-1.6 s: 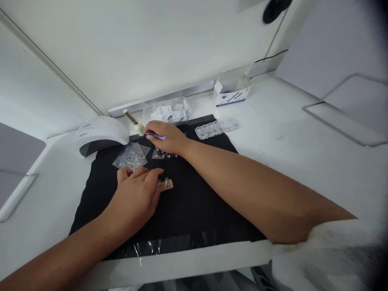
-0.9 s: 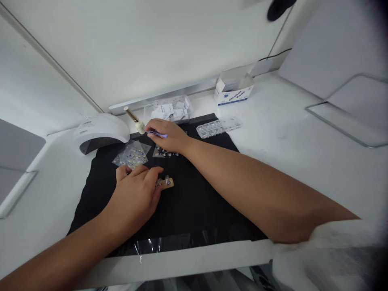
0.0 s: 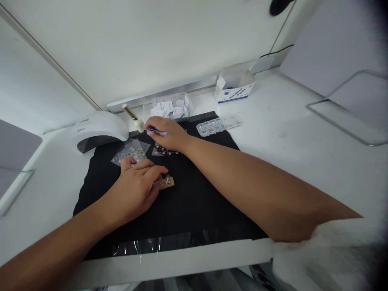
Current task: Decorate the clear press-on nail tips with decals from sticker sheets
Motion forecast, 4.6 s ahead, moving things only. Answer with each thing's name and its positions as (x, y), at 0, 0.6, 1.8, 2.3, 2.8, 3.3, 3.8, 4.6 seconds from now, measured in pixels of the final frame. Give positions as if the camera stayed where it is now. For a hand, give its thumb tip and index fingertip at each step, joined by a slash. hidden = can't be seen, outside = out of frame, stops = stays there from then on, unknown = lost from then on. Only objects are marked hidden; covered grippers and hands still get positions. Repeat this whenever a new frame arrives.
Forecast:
left hand: (157, 181)/(167, 174) (157, 182)/(165, 174) (155, 186)/(160, 188) (155, 187)/(155, 180) (160, 182)/(161, 175) (160, 181)/(162, 175) (158, 183)/(163, 177) (160, 184)/(163, 183)

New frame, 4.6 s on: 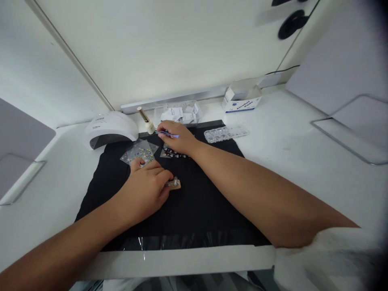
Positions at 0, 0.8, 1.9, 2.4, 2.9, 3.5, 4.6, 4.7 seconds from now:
left hand: (167, 183)/(170, 184) (165, 183)/(168, 187) (169, 183)/(166, 189) (168, 184)/(170, 187) (173, 197)/(181, 175) (178, 179)/(180, 173) (178, 180)/(184, 178) (177, 180)/(183, 178)

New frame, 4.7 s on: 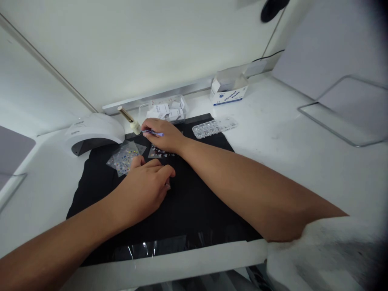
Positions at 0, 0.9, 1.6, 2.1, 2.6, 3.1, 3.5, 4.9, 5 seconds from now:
purple tweezers: (153, 133) (154, 132) (161, 134) (162, 134) (144, 132) (135, 148) (130, 146) (101, 224) (98, 225)
sticker sheet with yellow and blue hearts: (124, 158) (124, 158) (124, 158) (124, 158) (124, 158) (123, 163) (106, 159) (99, 205) (99, 201)
left hand: (165, 182)/(172, 179) (144, 192)/(148, 169) (125, 167)/(123, 154) (128, 167)/(121, 148) (120, 164)/(121, 150) (120, 166)/(123, 155) (99, 163)/(94, 146) (100, 206)/(100, 197) (101, 208)/(101, 200)
right hand: (144, 133)/(142, 133) (145, 134)/(143, 134) (145, 133)/(144, 133) (146, 134)/(146, 134) (132, 134)/(137, 135) (126, 149)/(128, 150) (125, 149)/(123, 149) (108, 237)/(79, 226) (106, 237)/(74, 229)

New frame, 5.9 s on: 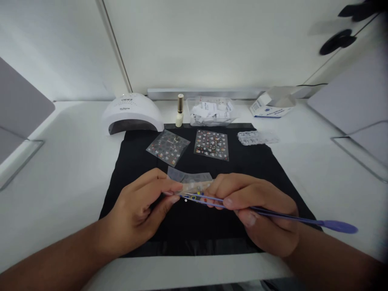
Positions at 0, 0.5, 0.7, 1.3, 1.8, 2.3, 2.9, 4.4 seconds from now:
purple tweezers: (264, 212) (265, 212) (265, 214) (260, 206) (260, 199) (270, 184) stops
sticker sheet with yellow and blue hearts: (190, 185) (193, 186) (192, 186) (188, 195) (188, 197) (182, 191) stops
left hand: (171, 195)/(182, 189) (171, 197)/(184, 191) (172, 197)/(184, 191) (173, 198)/(184, 187) (175, 201)/(181, 190) (171, 194)/(175, 184) (172, 194)/(175, 183) (170, 195)/(172, 183)
right hand: (243, 215)/(222, 211) (244, 219)/(222, 215) (246, 221)/(224, 215) (240, 207)/(225, 206) (250, 200)/(235, 200) (262, 182)/(249, 181) stops

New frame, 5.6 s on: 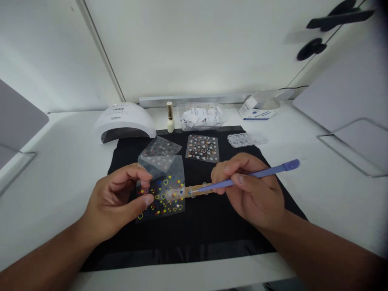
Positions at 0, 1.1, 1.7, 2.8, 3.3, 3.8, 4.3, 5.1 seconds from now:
purple tweezers: (246, 178) (238, 173) (233, 167) (228, 165) (227, 167) (228, 166) (227, 166) (230, 160)
sticker sheet with yellow and blue hearts: (161, 189) (144, 172) stops
left hand: (152, 194)/(151, 180) (140, 162)/(138, 163) (135, 155)/(127, 145) (189, 200)/(189, 190) (192, 198)/(191, 192) (192, 198)/(193, 193) stops
right hand: (232, 174)/(228, 174) (223, 171)/(220, 169) (219, 165)/(215, 164) (216, 166)/(213, 165) (214, 169)/(211, 168) (213, 169)/(212, 167) (213, 169)/(212, 168) (219, 159)/(217, 158)

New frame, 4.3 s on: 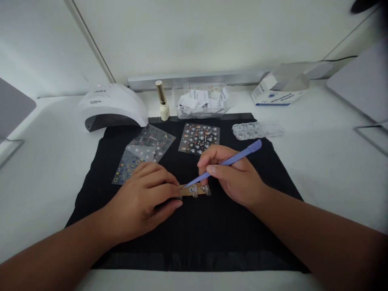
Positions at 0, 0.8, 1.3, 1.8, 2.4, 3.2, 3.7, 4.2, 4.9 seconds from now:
purple tweezers: (222, 165) (226, 157) (226, 155) (229, 153) (234, 153) (233, 153) (243, 149) (252, 176) (255, 184)
sticker sheet with yellow and blue hearts: (132, 164) (132, 164) (132, 164) (131, 171) (117, 218) (114, 253) (98, 259) (163, 189) (173, 192)
left hand: (177, 198)/(179, 199) (179, 199)/(181, 197) (178, 207)/(178, 198) (124, 197)/(127, 171) (113, 266)/(113, 212) (97, 285)/(102, 267) (51, 272)/(75, 268) (133, 192)/(152, 193) (149, 205)/(160, 203)
right hand: (205, 168)/(203, 167) (213, 155)/(210, 154) (214, 153)/(211, 151) (218, 150)/(214, 149) (217, 150)/(216, 149) (219, 150)/(217, 149) (226, 144)/(225, 145) (259, 164)/(241, 175) (252, 177)/(235, 183)

